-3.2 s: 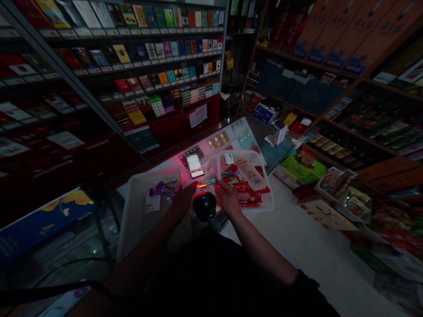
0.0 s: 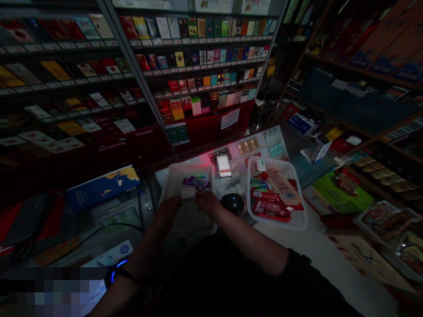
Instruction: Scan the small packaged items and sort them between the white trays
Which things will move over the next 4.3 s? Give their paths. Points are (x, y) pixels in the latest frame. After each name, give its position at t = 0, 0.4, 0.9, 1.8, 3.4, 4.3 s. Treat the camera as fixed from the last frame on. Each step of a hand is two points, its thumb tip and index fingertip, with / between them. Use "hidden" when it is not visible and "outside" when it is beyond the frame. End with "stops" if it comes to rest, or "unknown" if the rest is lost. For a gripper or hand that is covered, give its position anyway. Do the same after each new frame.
small white box: (188, 192) (196, 184) (225, 168) (232, 175) (289, 180) (280, 182)
left hand: (182, 196)/(185, 198) (188, 188)/(188, 188) unknown
right hand: (193, 201)/(188, 199) (203, 196)/(194, 193) (231, 182)/(228, 172) (243, 187)/(236, 178) (304, 189)/(293, 177) (278, 187)/(278, 178)

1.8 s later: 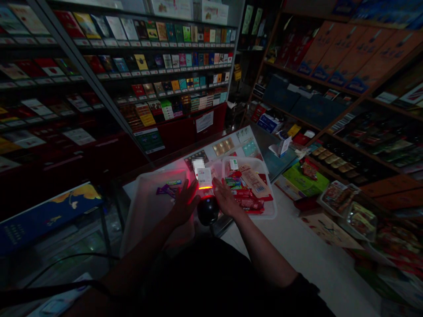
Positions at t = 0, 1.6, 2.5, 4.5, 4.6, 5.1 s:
small white box: (204, 178) (252, 176) (248, 180) stops
black and yellow blister pack: hidden hidden hidden (175, 227) (178, 227) (185, 214)
left hand: (197, 196)/(198, 182) (251, 190)/(248, 173) (158, 216)/(158, 211) (179, 236)/(180, 219) (180, 238)/(180, 221) (181, 223)/(181, 216)
right hand: (214, 188)/(209, 181) (268, 182)/(260, 173) (245, 184)/(246, 176) (176, 233)/(175, 223) (178, 234)/(178, 223) (190, 219)/(189, 211)

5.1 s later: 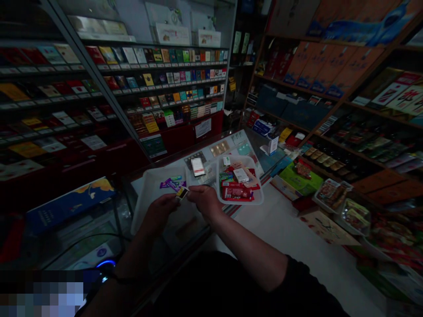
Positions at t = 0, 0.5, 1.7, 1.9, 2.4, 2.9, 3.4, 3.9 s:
black and yellow blister pack: (182, 193) (196, 179) (204, 179) (203, 180) (203, 181) (202, 181) (221, 181) (233, 195)
left hand: (179, 198)/(179, 197) (189, 183)/(188, 181) (195, 179)/(197, 180) (195, 178)/(197, 179) (196, 180)/(198, 180) (195, 179)/(196, 180) (209, 179)/(212, 181) (223, 192)/(225, 192)
right hand: (186, 194)/(186, 190) (201, 178)/(202, 181) (213, 177)/(213, 177) (214, 177)/(214, 177) (214, 179)/(214, 179) (214, 178)/(213, 178) (229, 181)/(226, 181) (241, 196)/(238, 192)

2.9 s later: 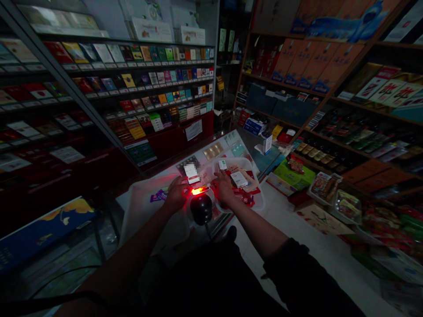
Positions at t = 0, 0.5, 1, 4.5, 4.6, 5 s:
black and yellow blister pack: (199, 190) (220, 189) (233, 204) hidden hidden hidden
purple candy stick: (163, 195) (163, 195) (163, 195) (168, 196) (171, 194) (190, 188)
left hand: (190, 189)/(192, 190) (207, 189)/(209, 189) (223, 201)/(225, 200) (156, 207)/(157, 207) (159, 206)/(160, 206) (174, 195)/(175, 197)
right hand: (211, 185)/(210, 186) (228, 188)/(225, 188) (243, 203)/(239, 199) (184, 183)/(184, 187) (187, 183)/(186, 187) (208, 180)/(206, 183)

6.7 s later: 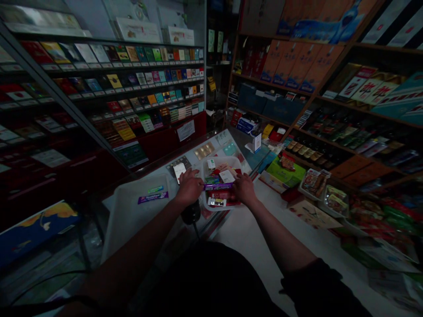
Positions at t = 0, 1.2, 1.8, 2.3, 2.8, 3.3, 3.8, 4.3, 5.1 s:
purple candy stick: (219, 186) (225, 190) stops
purple candy stick: (153, 197) (153, 197) (153, 197) (150, 199) (150, 199) (151, 200) (147, 203) (160, 193) (174, 190)
left hand: (201, 186)/(203, 187) (184, 198)/(184, 193) (136, 217)/(138, 209) (131, 207)/(137, 208) (134, 203)/(139, 206) (136, 200)/(140, 202) (133, 205)/(135, 207) (135, 202)/(132, 209) (157, 192)/(155, 195)
right hand: (234, 184)/(232, 183) (242, 189)/(239, 189) (186, 196)/(186, 196) (154, 208)/(157, 208) (151, 202)/(154, 203) (152, 200)/(155, 199) (151, 196)/(153, 195) (174, 191)/(171, 190) (191, 183)/(190, 186)

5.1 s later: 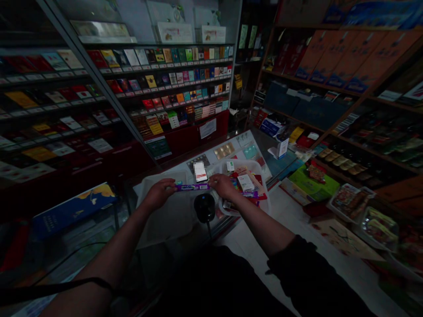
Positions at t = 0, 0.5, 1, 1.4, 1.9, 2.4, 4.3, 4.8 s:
purple candy stick: (192, 187) (194, 187) (193, 188) (209, 182) (239, 185) (238, 185) (236, 182) (236, 182)
green gum pack: (175, 184) (175, 184) (175, 184) (175, 184) (175, 184) (175, 184) (166, 185) (167, 181)
left hand: (178, 188)/(176, 190) (177, 188)/(179, 187) (177, 188)/(178, 187) (193, 183)/(196, 183) (226, 188)/(227, 190) (224, 187)/(225, 188) (159, 183)/(161, 186) (159, 183)/(157, 183)
right hand: (210, 184)/(208, 186) (210, 184)/(209, 187) (209, 186)/(207, 187) (226, 178)/(225, 179) (253, 175)/(252, 176) (254, 176)/(256, 179) unknown

